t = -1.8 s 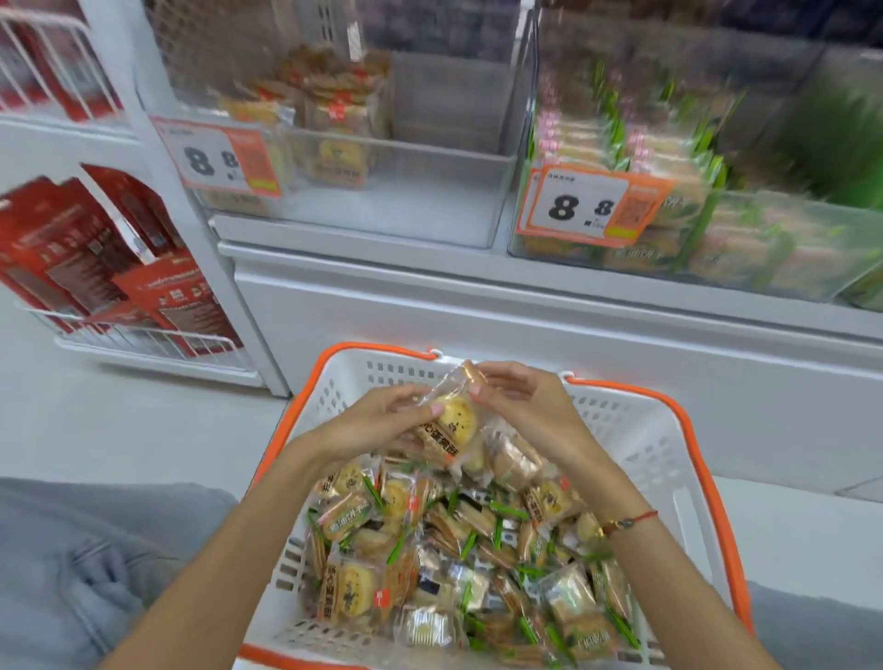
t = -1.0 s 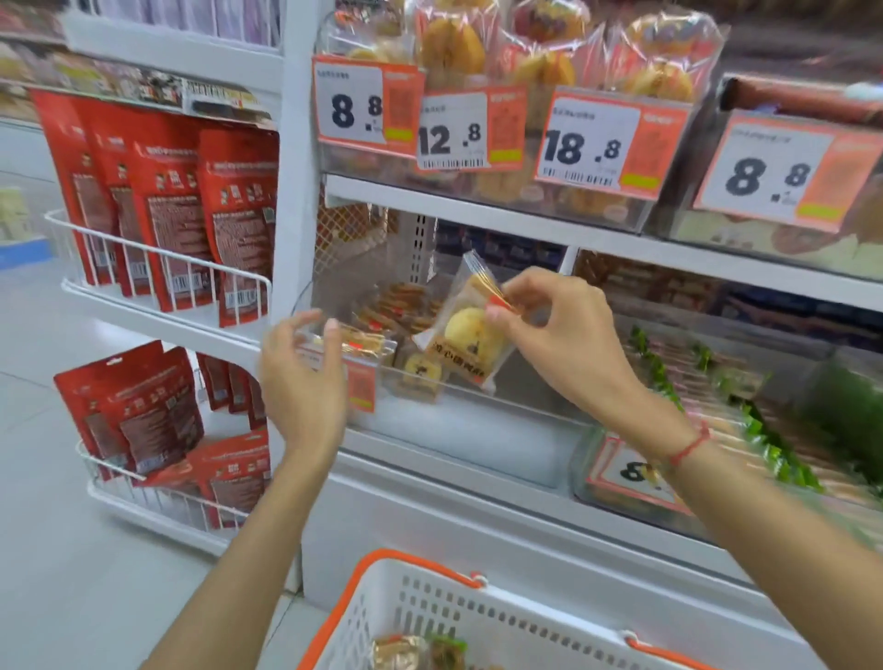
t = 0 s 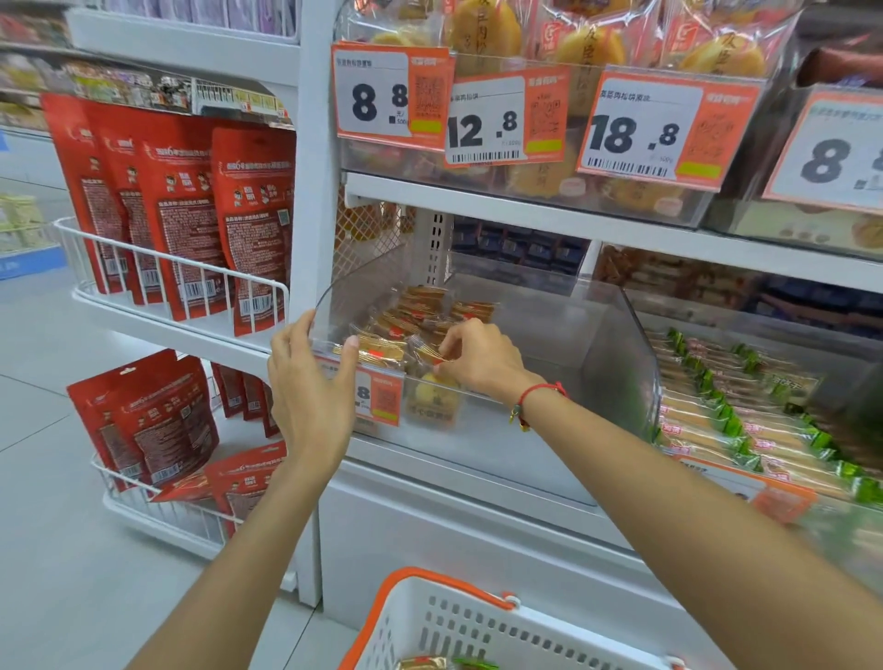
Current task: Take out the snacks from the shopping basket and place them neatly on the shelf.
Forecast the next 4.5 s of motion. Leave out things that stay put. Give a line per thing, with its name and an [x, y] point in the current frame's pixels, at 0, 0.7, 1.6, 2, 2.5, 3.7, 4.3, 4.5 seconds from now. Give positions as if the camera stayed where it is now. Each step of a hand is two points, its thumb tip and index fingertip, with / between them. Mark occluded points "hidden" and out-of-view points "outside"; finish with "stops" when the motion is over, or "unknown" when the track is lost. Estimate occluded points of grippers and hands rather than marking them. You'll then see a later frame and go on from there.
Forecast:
yellow round biscuit in clear packet: outside outside outside [505, 562] [450, 349] [437, 409] stops
left hand: [351, 331]/[307, 307] [451, 539]/[457, 526] outside [501, 589]/[508, 543] [446, 351]/[441, 318] [454, 378]/[461, 374] outside outside
right hand: [435, 368]/[437, 359] [518, 618]/[511, 602] outside [514, 558]/[505, 506] [455, 337]/[443, 308] [500, 398]/[486, 385] outside outside

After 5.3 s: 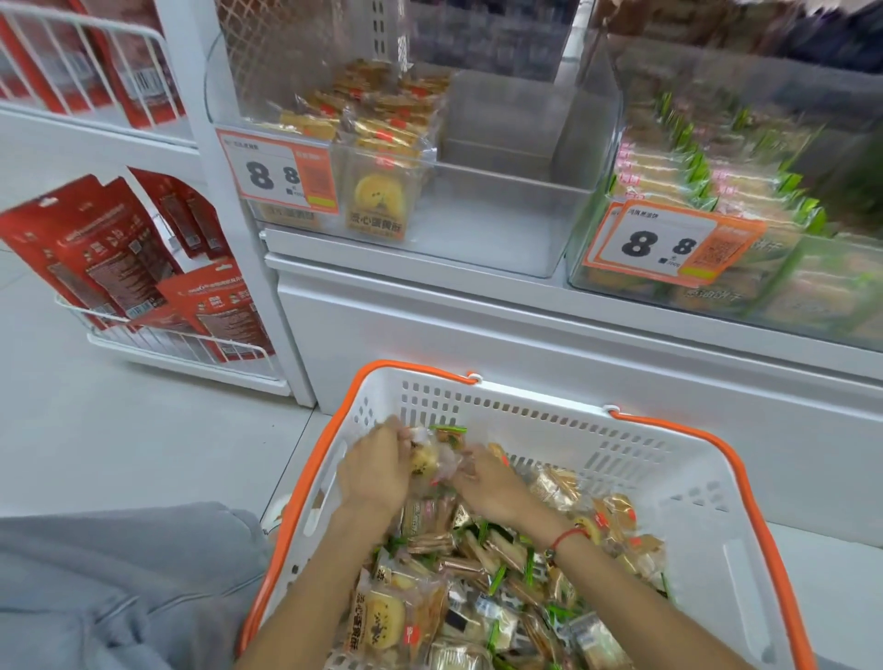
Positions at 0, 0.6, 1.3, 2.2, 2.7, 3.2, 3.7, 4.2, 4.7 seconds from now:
yellow round biscuit in clear packet: [429, 459] [444, 150] [368, 134] [374, 170] [372, 188] [370, 190] stops
left hand: [401, 430]/[404, 427] [414, 163]/[376, 57] [338, 114]/[363, 85] [376, 152]/[396, 125] [349, 153]/[386, 139] [345, 148]/[384, 141] [407, 141]/[424, 96] [450, 470]/[449, 454] [448, 530]/[444, 516]
right hand: [445, 467]/[453, 448] [438, 193]/[458, 137] [423, 55]/[418, 112] [390, 136]/[412, 145] [393, 188]/[404, 191] [378, 163]/[392, 168] [457, 161]/[445, 143] [538, 466]/[533, 459] [517, 570]/[506, 516]

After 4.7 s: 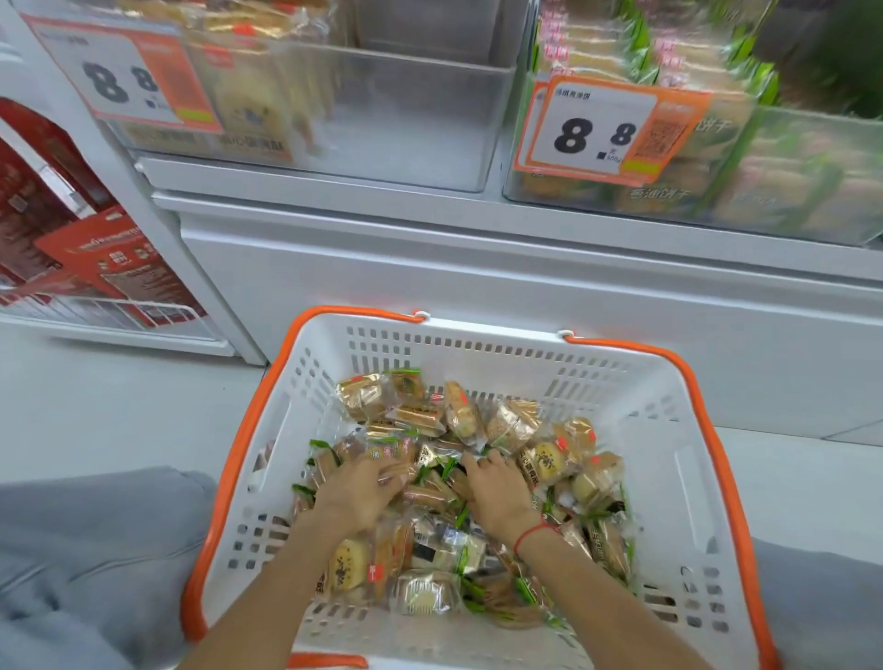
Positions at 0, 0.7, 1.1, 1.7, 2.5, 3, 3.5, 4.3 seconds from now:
green-edged scallion cracker packet: [476, 472] [580, 358] [683, 229] outside [718, 25] [718, 10] outside [751, 0]
left hand: [408, 472]/[406, 458] [541, 337]/[543, 321] [662, 215]/[665, 196] outside outside outside outside [427, 446]/[440, 448]
right hand: [483, 500]/[470, 452] [588, 353]/[560, 346] [678, 250]/[687, 202] outside [717, 32]/outside [720, 25]/outside [785, 13]/outside [562, 453]/[540, 437]

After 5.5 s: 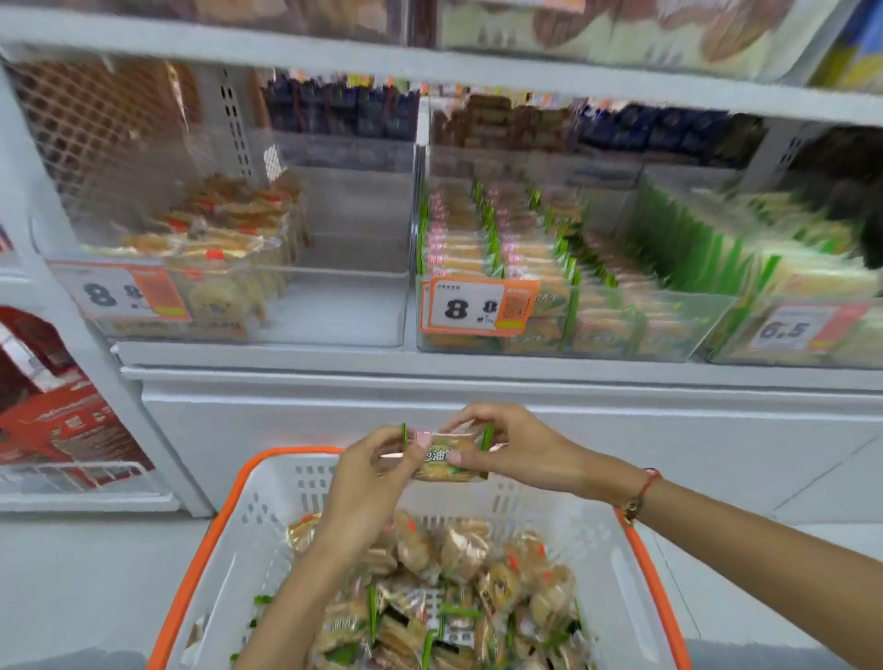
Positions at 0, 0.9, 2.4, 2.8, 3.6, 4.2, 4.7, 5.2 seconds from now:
green-edged scallion cracker packet: [447, 455] [571, 211] [571, 212] [571, 212] [571, 212] [571, 212] [571, 212] hidden
green-edged scallion cracker packet: hidden hidden hidden hidden [404, 626] [472, 468] [595, 256] [580, 219]
left hand: [431, 435]/[431, 434] [421, 190]/[412, 167] [446, 235]/[443, 212] [409, 454]/[405, 437] [352, 623]/[359, 595] [460, 459]/[457, 457] [430, 201]/[419, 175] [417, 194]/[411, 187]
right hand: [446, 456]/[441, 437] [561, 220]/[567, 208] [562, 274]/[558, 255] [502, 490]/[486, 473] [416, 632]/[413, 618] [476, 463]/[467, 455] [596, 268]/[586, 243] [571, 230]/[568, 213]

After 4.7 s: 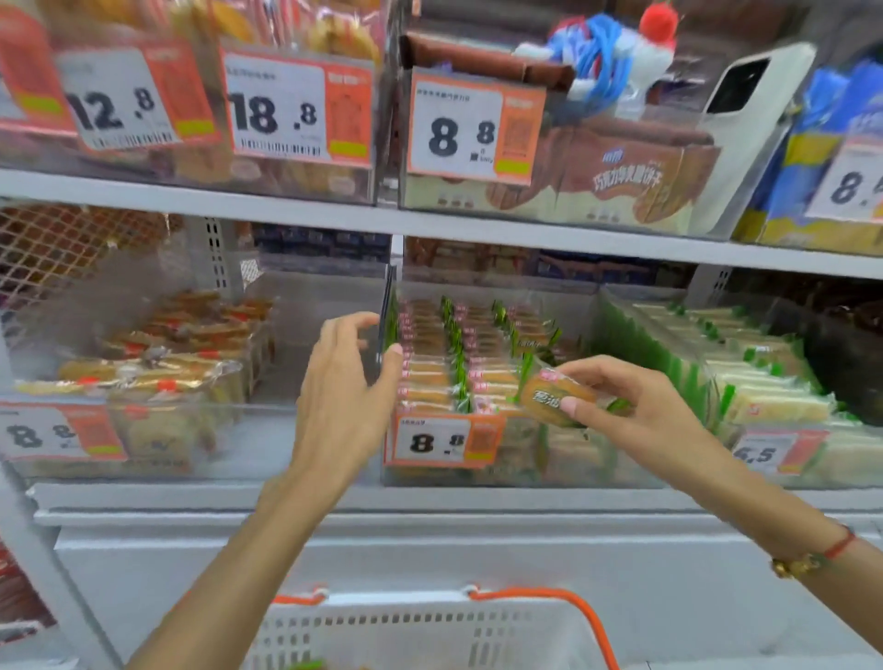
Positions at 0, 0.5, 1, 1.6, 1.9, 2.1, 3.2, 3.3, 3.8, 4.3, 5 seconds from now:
green-edged scallion cracker packet: [557, 395] [543, 339] [539, 344] [536, 343] [538, 342] [534, 346] [534, 346] [534, 346] [534, 346] [534, 346] hidden
green-edged scallion cracker packet: hidden hidden hidden hidden hidden hidden outside outside outside [481, 552] [547, 345]
left hand: [393, 341]/[383, 314] [382, 328]/[378, 317] [382, 329]/[380, 318] [382, 328]/[380, 317] [386, 328]/[377, 314] [393, 350]/[379, 315] outside outside outside [448, 553]/[452, 535] [383, 331]/[378, 315]
right hand: [559, 406]/[548, 382] [536, 349]/[532, 334] [535, 350]/[519, 338] [533, 344]/[521, 335] [551, 351]/[536, 324] [556, 383]/[546, 365] outside outside outside [486, 558]/[481, 527] [548, 352]/[541, 339]

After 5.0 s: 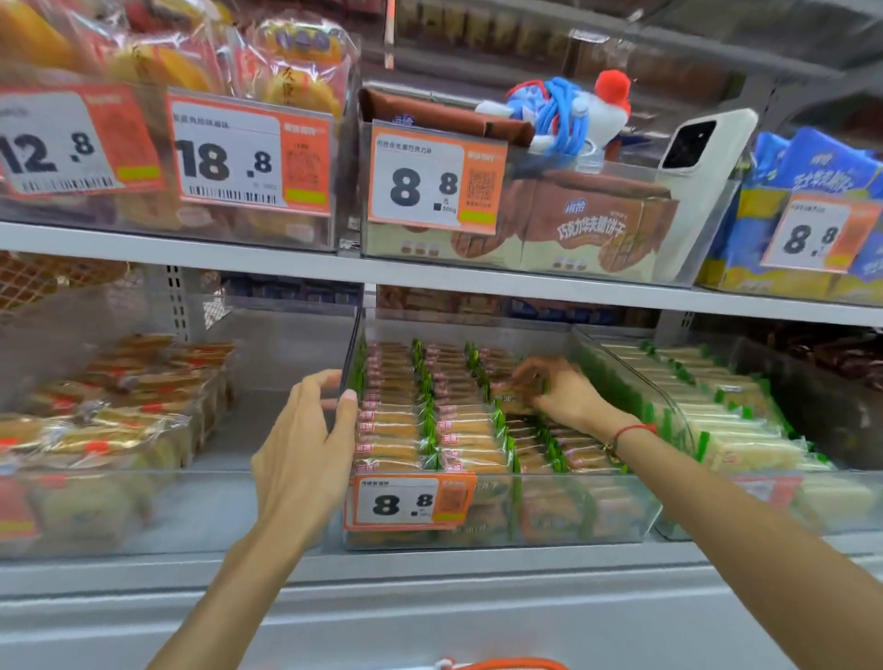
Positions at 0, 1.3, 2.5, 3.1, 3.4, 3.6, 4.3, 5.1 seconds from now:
green-edged scallion cracker packet: hidden hidden hidden outside outside outside [452, 596] [523, 400]
left hand: [343, 385]/[339, 367] [351, 394]/[342, 368] outside outside outside outside [434, 592]/[429, 559] [415, 467]/[348, 373]
right hand: [521, 399]/[512, 386] [523, 419]/[514, 394] outside outside outside outside [463, 605]/[450, 573] [523, 403]/[516, 382]

